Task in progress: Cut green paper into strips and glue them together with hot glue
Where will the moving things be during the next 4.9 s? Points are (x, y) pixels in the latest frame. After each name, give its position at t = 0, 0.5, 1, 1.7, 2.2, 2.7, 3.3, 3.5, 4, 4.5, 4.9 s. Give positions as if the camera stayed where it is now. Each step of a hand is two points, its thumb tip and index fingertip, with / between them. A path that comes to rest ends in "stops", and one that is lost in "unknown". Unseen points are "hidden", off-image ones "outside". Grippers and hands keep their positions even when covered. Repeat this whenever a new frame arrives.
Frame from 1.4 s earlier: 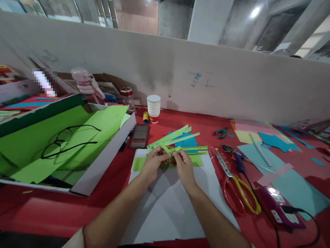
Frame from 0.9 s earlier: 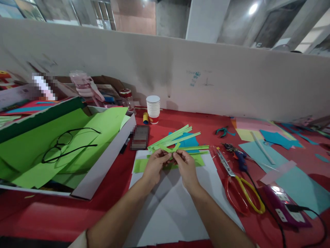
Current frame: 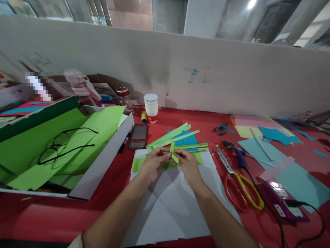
left hand: (173, 154)/(169, 152) (172, 152)/(167, 151) (174, 155)/(171, 159) (173, 155)/(171, 154) (172, 154)/(170, 151) (172, 154)/(170, 151) (172, 152)/(169, 149) (172, 152)/(169, 149) (175, 154)/(170, 156) (173, 154)/(170, 151) (172, 152)/(168, 151)

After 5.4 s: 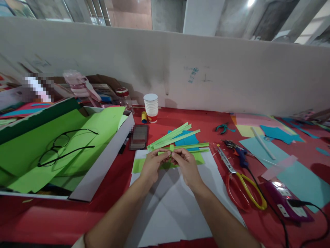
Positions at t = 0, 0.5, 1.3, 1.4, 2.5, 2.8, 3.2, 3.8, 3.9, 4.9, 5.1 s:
right hand: (172, 153)/(173, 154) (174, 151)/(175, 153) (170, 157)/(171, 161) (171, 154)/(172, 159) (170, 156)/(170, 153) (172, 154)/(171, 153) (174, 153)/(174, 154) (174, 153)/(174, 153) (174, 153)/(173, 153) (173, 152)/(174, 156) (173, 153)/(175, 156)

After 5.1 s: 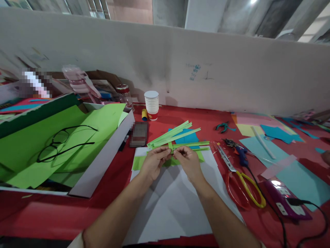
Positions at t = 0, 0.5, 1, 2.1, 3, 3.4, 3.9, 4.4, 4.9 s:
right hand: (174, 151)/(175, 154) (174, 150)/(175, 153) (171, 150)/(172, 148) (176, 150)/(174, 151) (174, 150)/(172, 147) (176, 150)/(173, 150) (176, 149)/(174, 150) stops

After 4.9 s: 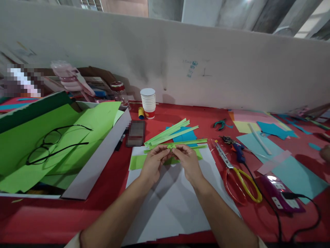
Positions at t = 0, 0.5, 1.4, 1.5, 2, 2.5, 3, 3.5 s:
folded green paper strips: (171, 147) (170, 148) (170, 147) (172, 146) (164, 143) (164, 144) (166, 145) (168, 146)
blue hot glue gun: (237, 149) (237, 149) (237, 149) (237, 149) (237, 149) (242, 147) (207, 146) (195, 151)
left hand: (172, 150)/(167, 148) (174, 152)/(170, 148) (173, 151)/(169, 146) (174, 151)/(170, 146) (164, 144)/(161, 145) (164, 143)/(161, 143) (167, 145)/(165, 144) (169, 148)/(168, 143)
right hand: (172, 148)/(174, 149) (172, 148)/(172, 149) (172, 147)/(173, 150) (174, 146)/(174, 149) (205, 144)/(204, 141) (237, 148)/(239, 148) (208, 148)/(208, 146) (197, 155)/(195, 158)

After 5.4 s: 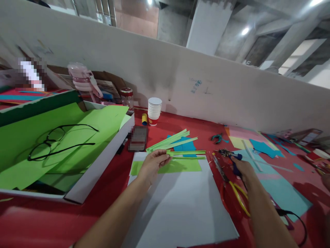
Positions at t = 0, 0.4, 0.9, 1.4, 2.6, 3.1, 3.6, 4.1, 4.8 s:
folded green paper strips: (170, 154) (170, 153) (170, 157) (174, 160) stops
left hand: (171, 155)/(166, 153) (171, 155)/(165, 154) (173, 156)/(168, 155) (173, 157)/(171, 158) (176, 159)/(173, 157) (175, 157)/(171, 156) (176, 158)/(173, 157) (177, 160)/(173, 158) (174, 157)/(170, 158)
right hand: (229, 153)/(229, 158) (216, 157)/(215, 155) (172, 156)/(170, 156) (177, 157)/(176, 161) (177, 158)/(178, 163) (174, 163)/(173, 161) (174, 160)/(174, 161) (174, 162)/(174, 164) (179, 160)/(176, 158)

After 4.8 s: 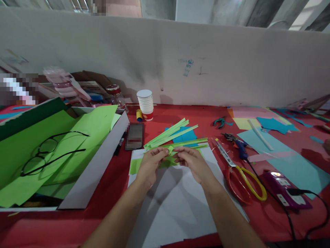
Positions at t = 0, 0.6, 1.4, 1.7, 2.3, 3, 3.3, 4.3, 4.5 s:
left hand: (170, 150)/(167, 151) (172, 154)/(170, 152) (174, 156)/(171, 153) (173, 155)/(171, 152) (175, 155)/(174, 151) (172, 153)/(172, 146) stops

